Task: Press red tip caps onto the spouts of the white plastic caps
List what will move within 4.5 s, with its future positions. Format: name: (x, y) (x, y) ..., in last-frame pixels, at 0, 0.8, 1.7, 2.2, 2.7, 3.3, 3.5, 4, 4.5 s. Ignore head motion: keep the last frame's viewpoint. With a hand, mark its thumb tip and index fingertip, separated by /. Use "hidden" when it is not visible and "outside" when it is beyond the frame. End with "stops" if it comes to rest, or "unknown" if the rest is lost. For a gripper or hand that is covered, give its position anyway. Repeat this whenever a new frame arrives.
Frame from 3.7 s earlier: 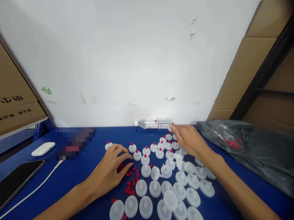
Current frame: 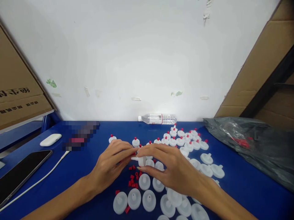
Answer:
white plastic spout cap: (141, 159) (142, 157) (140, 162) (142, 153) (140, 150) (133, 153) stops
white plastic spout cap: (174, 160) (174, 160) (174, 160) (174, 160) (174, 160) (174, 160) (174, 160) (171, 157) (169, 155)
small red tip cap: (136, 153) (133, 156) (133, 160) hidden hidden hidden (131, 148) stops
left hand: (130, 154)/(138, 151) (134, 157)/(137, 157) (132, 159)/(131, 171) (134, 156)/(139, 158) (133, 151)/(140, 148) (132, 151)/(137, 151) (130, 150)/(135, 150) (129, 149)/(135, 145) (129, 152)/(133, 154)
right hand: (140, 171)/(137, 158) (143, 164)/(138, 156) (146, 162)/(137, 162) (147, 158)/(138, 159) (159, 142)/(170, 151) (163, 154)/(168, 154) (169, 161)/(168, 153) (171, 162)/(168, 154) (168, 158)/(167, 155)

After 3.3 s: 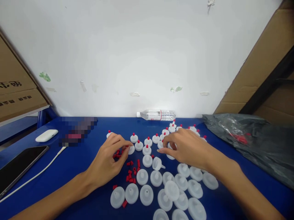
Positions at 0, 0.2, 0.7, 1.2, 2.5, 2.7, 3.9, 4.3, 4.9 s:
white plastic spout cap: (170, 155) (170, 155) (169, 153) (167, 151) (164, 153) (161, 153) (145, 153) (144, 155) (140, 155)
left hand: (130, 147)/(135, 147) (128, 145)/(133, 146) (126, 145)/(133, 141) (127, 148)/(131, 150) (128, 155)/(128, 157) (130, 154)/(130, 157) (132, 153)/(140, 149) (132, 155)/(139, 150) (133, 156)/(137, 152)
right hand: (161, 150)/(167, 150) (167, 157)/(166, 149) (169, 157)/(166, 150) (167, 153)/(166, 151) (165, 156)/(162, 152) (161, 154)/(159, 151) (143, 159)/(142, 150) (141, 161)/(141, 150) (139, 160)/(138, 149)

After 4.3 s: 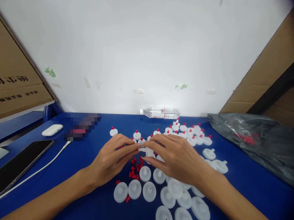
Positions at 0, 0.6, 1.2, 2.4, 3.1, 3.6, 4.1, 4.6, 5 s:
white plastic spout cap: (149, 152) (146, 151) (145, 157) (144, 161) (160, 141) (162, 142) (161, 146) (156, 151) (156, 151)
small red tip cap: (138, 149) (136, 149) (135, 155) hidden (155, 143) (157, 140) (157, 142) (156, 145) (156, 145)
left hand: (135, 151)/(142, 146) (137, 152)/(140, 149) (133, 155)/(136, 162) (133, 160)/(133, 170) (142, 160)/(141, 156) (141, 160)/(140, 162) (141, 160)/(141, 164) (142, 164)/(141, 164) (142, 164)/(141, 164)
right hand: (145, 158)/(144, 147) (143, 157)/(142, 146) (143, 160)/(139, 151) (146, 160)/(139, 160) (156, 141)/(155, 140) (157, 141)/(159, 142) (156, 144)/(160, 145) (156, 145)/(159, 147) (156, 146)/(159, 148)

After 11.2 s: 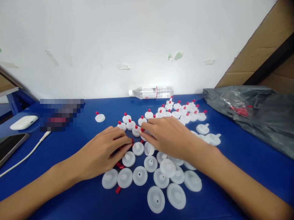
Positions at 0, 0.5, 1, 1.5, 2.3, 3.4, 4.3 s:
right hand: (142, 133)/(149, 136) (141, 132)/(149, 135) (142, 132)/(149, 136) (142, 133)/(149, 135) (143, 132)/(148, 133) (147, 130)/(148, 132) (145, 132)/(149, 133)

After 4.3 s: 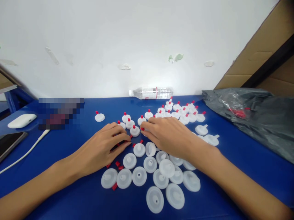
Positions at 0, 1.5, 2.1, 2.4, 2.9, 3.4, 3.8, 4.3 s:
left hand: (128, 143)/(131, 144) (127, 142)/(133, 142) (127, 142)/(133, 143) (127, 143)/(133, 143) (128, 143)/(133, 143) (127, 143)/(133, 144) (127, 143)/(134, 143) (126, 139)/(133, 138)

